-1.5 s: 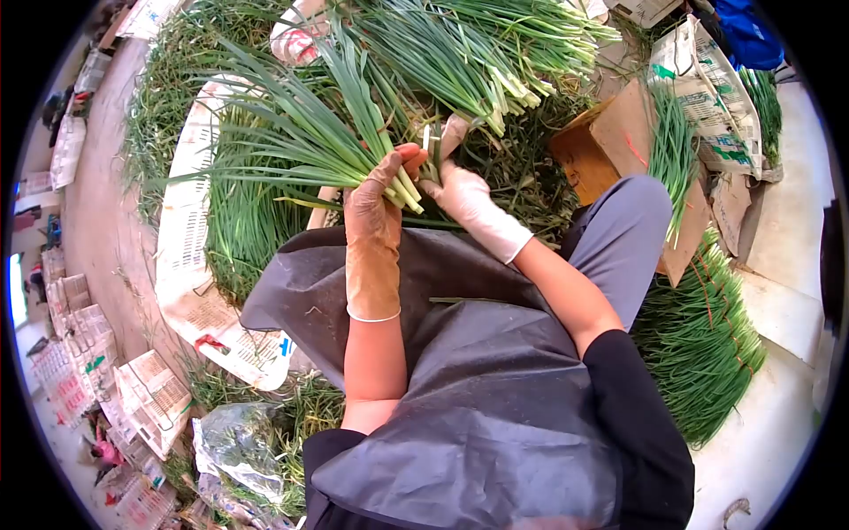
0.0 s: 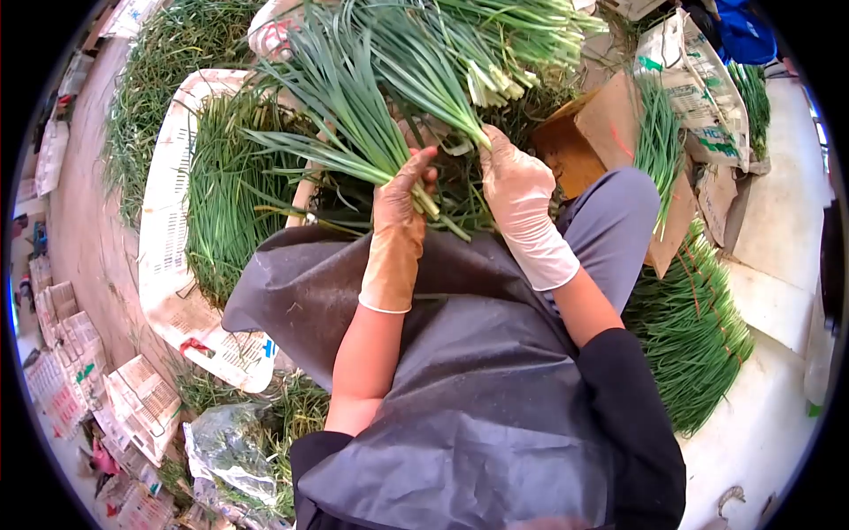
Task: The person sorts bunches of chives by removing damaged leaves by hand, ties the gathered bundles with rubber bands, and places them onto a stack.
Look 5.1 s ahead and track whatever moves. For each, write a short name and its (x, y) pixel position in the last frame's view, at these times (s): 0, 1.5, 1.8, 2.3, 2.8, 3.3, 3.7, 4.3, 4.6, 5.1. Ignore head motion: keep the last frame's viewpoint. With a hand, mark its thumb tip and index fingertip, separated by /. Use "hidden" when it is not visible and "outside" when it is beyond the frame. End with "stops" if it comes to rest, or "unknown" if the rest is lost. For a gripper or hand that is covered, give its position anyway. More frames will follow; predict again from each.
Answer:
bunch of green chives: (356, 130) (373, 143) (357, 136) (311, 139) (350, 143) (348, 134) (307, 134) (350, 135) (354, 134) (355, 124)
left hand: (424, 154)/(416, 151) (414, 163)/(412, 158) (398, 165)/(394, 158) (367, 153)/(359, 145) (410, 161)/(402, 158) (403, 160)/(402, 142) (357, 147)/(355, 134) (408, 158)/(396, 151) (409, 161)/(399, 153) (406, 153)/(409, 140)
right hand: (484, 150)/(487, 132) (438, 178)/(441, 178) (436, 156)/(435, 170) (451, 145)/(446, 150) (458, 175)/(455, 178) (430, 163)/(429, 171) (468, 167)/(483, 163) (427, 192)/(430, 184) (435, 169)/(437, 175) (425, 158)/(426, 161)

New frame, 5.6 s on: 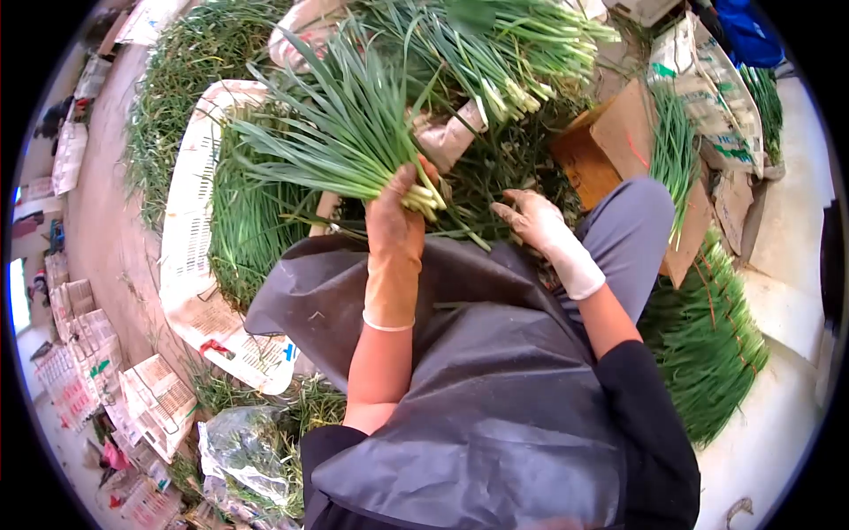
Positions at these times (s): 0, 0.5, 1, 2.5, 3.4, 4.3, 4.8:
bunch of green chives: (356, 146) (395, 144) (690, 63) (755, 217) (679, 161) stops
bunch of green chives: hidden hidden hidden hidden hidden (458, 56) (389, 134)
left hand: (411, 168)/(412, 160) (430, 158)/(437, 147) (718, 154)/(718, 129) (675, 192)/(675, 162) (553, 163)/(549, 156) (433, 169)/(434, 161) (426, 149)/(432, 147)
right hand: (494, 215)/(505, 198) (479, 218)/(482, 177) (689, 145)/(721, 133) (744, 216)/(744, 217) (662, 126)/(661, 115) (513, 88)/(518, 78) (485, 201)/(481, 185)

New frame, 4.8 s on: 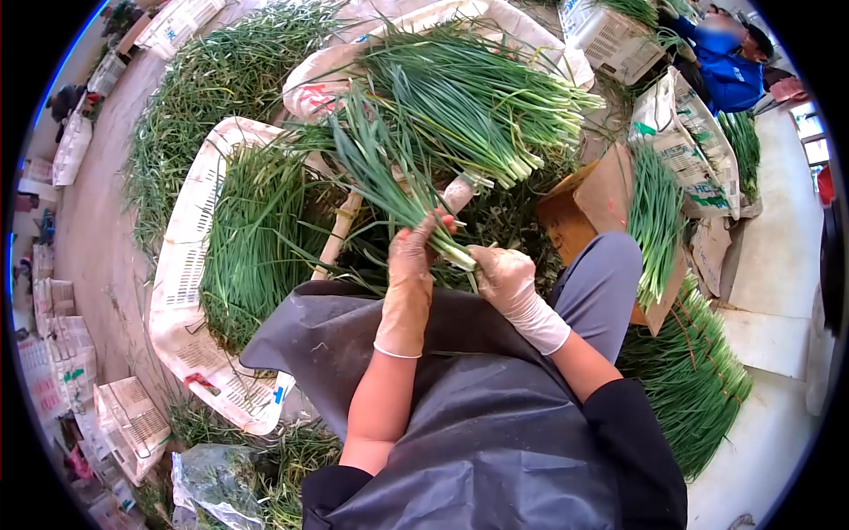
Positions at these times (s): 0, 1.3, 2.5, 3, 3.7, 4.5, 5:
bunch of green chives: (395, 196) (427, 187) (381, 227) (375, 200) (351, 209) (377, 198) (388, 202)
left hand: (428, 213)/(432, 211) (446, 228)/(447, 220) (440, 233)/(435, 224) (425, 220)/(421, 220) (386, 215)/(395, 204) (413, 217)/(420, 210) (423, 219)/(422, 217)
right hand: (479, 263)/(476, 248) (476, 231)/(465, 237) (500, 240)/(490, 247) (446, 249)/(452, 231) (484, 192)/(489, 178) (516, 172)/(522, 177) (491, 278)/(494, 286)

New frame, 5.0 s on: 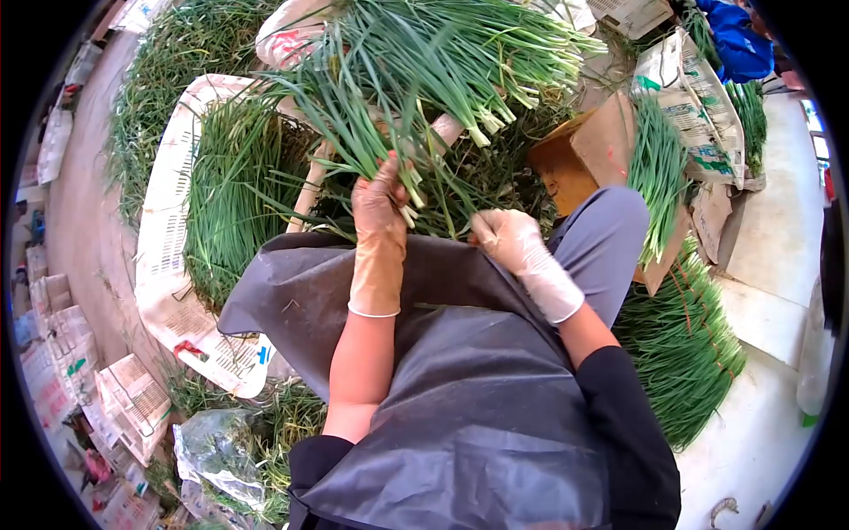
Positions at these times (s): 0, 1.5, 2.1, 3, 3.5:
bunch of green chives: (361, 143) (383, 137) (384, 133) (392, 149) (292, 152)
left hand: (400, 160)/(399, 157) (426, 170)/(422, 170) (436, 182)/(430, 165) (432, 195)/(437, 193) (348, 155)/(346, 154)
right hand: (478, 223)/(481, 232) (444, 183)/(450, 193) (435, 170)/(436, 185) (454, 149)/(458, 151) (468, 233)/(471, 225)

